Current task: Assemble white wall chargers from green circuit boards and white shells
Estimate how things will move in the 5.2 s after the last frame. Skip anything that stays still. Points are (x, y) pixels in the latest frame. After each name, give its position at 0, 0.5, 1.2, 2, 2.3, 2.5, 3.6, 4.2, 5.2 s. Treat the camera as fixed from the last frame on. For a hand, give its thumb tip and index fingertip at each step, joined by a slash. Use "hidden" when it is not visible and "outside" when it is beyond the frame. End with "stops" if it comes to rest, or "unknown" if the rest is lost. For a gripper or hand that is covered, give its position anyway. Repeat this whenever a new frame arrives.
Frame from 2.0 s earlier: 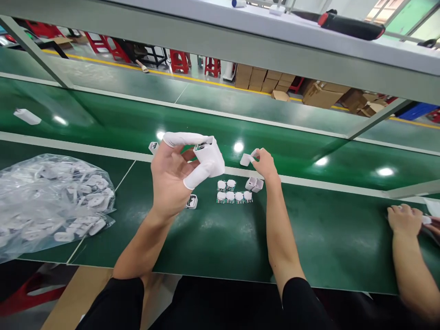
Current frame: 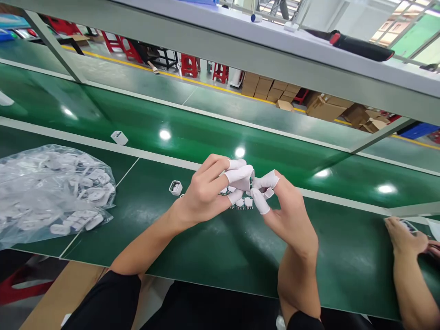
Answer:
white charger shell: (241, 179) (241, 190) (242, 188) (242, 189) (243, 189) (243, 189) (245, 192) (242, 187) (251, 175)
green circuit board: (252, 181) (258, 192) (268, 197) (265, 198) (265, 198) (265, 198) (260, 196) hidden hidden
left hand: (240, 184)/(257, 174) (250, 200)/(264, 176) (242, 201)/(256, 172) (243, 197)/(259, 173) (243, 197)/(257, 173) (243, 197)/(258, 173) (247, 203)/(261, 177) (250, 191)/(241, 173) (249, 178)/(244, 175)
right hand: (254, 192)/(255, 196) (254, 207)/(265, 176) (260, 217)/(287, 189) (257, 219)/(285, 189) (258, 220)/(286, 189) (258, 220)/(282, 189) (251, 213)/(269, 182) (240, 212)/(251, 174) (251, 185)/(251, 158)

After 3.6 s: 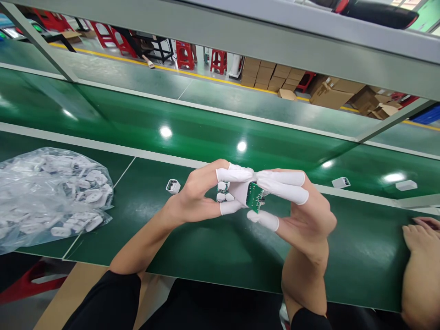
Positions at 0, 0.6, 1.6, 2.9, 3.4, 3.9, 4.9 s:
white charger shell: (239, 192) (237, 186) (246, 173) (145, 211) (144, 210) (225, 226) (165, 217)
green circuit board: (255, 197) hidden hidden (144, 208) (143, 208) (150, 211) (164, 216)
left hand: (242, 203)/(254, 176) (245, 190)/(236, 171) (243, 177)/(239, 173) (148, 210)/(147, 213) (152, 206)/(142, 211) (213, 218)/(220, 222) (169, 221)/(163, 223)
right hand: (246, 215)/(264, 183) (236, 212)/(245, 172) (246, 183)/(247, 154) (242, 196)/(243, 172) (247, 198)/(249, 176) (250, 204)/(247, 185) (195, 215)/(193, 197)

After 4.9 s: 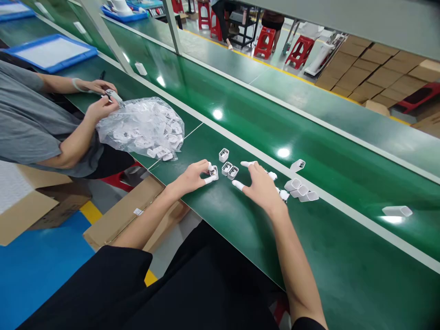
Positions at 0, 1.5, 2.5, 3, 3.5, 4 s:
white charger shell: (213, 172) (221, 165) stops
green circuit board: (213, 171) (221, 164) stops
white charger shell with board inside: (298, 166) (271, 147) (270, 136) stops
white charger shell: (397, 211) (397, 211) (397, 211) (370, 180) hidden (312, 137)
left hand: (215, 177)/(210, 177) (215, 151)/(215, 142) (309, 175)/(310, 171) (324, 174)/(327, 164) (375, 153)/(351, 139) (329, 176)/(328, 136)
right hand: (236, 182)/(239, 167) (270, 151)/(274, 140) unknown

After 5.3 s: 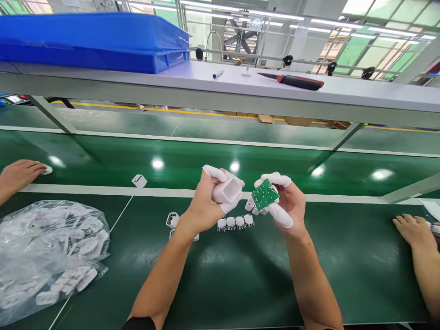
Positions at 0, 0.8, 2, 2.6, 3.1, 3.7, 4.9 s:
white charger shell: (228, 192) (257, 196) (253, 198) (256, 193) (264, 196) (256, 194) (246, 194)
green circuit board: (265, 195) (266, 206) (263, 206) (255, 194) (258, 193) hidden hidden
left hand: (242, 201)/(225, 185) (263, 217)/(262, 190) (262, 217)/(263, 192) (261, 213)/(262, 192) (262, 208)/(267, 193) (256, 193)/(254, 182) (246, 177)/(246, 182)
right hand: (264, 206)/(264, 180) (258, 225)/(276, 192) (255, 223)/(271, 193) (253, 217)/(266, 185) (254, 206)/(258, 187) (254, 203)/(259, 184) (247, 201)/(242, 181)

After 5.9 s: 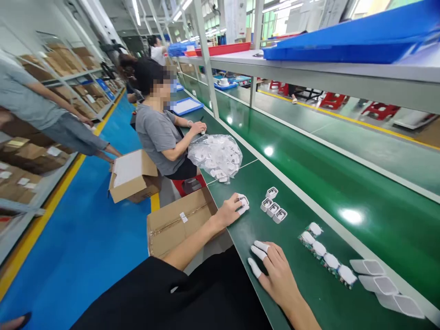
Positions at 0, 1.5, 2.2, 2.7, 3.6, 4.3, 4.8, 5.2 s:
white charger shell: (242, 204) (264, 211) (259, 198) (266, 197) stops
white charger shell: (368, 268) (368, 268) (368, 268) (375, 264) (385, 184) outside outside outside
green circuit board: (315, 230) (315, 230) (315, 230) (315, 230) (315, 227) outside outside outside
left hand: (248, 209)/(247, 209) (268, 208)/(260, 206) (259, 206)/(259, 193) (256, 206)/(255, 198) (390, 203)/(362, 175) (407, 265)/outside (417, 281)/outside (419, 283)/outside
right hand: (256, 260)/(249, 249) (257, 256)/(257, 252) (274, 216)/(275, 208) (361, 257)/(370, 254) (315, 222)/(329, 229) outside outside (425, 293)/outside

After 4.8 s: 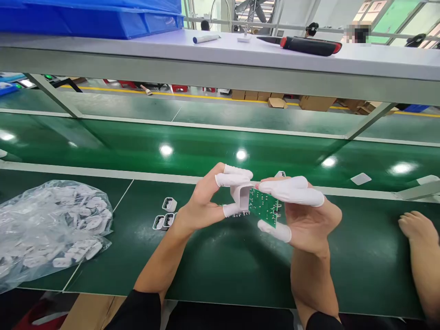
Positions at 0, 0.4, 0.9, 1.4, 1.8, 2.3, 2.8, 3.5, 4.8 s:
white charger shell: (241, 195) (235, 193) (235, 194) (238, 191) (242, 188) (257, 178) (252, 175) (262, 204) (301, 215)
green circuit board: (263, 206) (255, 204) (254, 204) (248, 194) (245, 183) hidden hidden hidden hidden
left hand: (248, 208)/(252, 183) (249, 208)/(253, 179) (248, 209)/(253, 179) (247, 205)/(253, 179) (251, 204)/(249, 173) (250, 201)/(249, 167) (255, 193)/(239, 170) (261, 211)/(257, 190) (288, 202)/(284, 205)
right hand: (256, 219)/(279, 194) (249, 219)/(267, 195) (248, 217)/(264, 195) (244, 209)/(255, 179) (248, 195)/(243, 177) (250, 190)/(261, 163) (262, 174)/(248, 161) (250, 221)/(255, 192) (308, 245)/(303, 235)

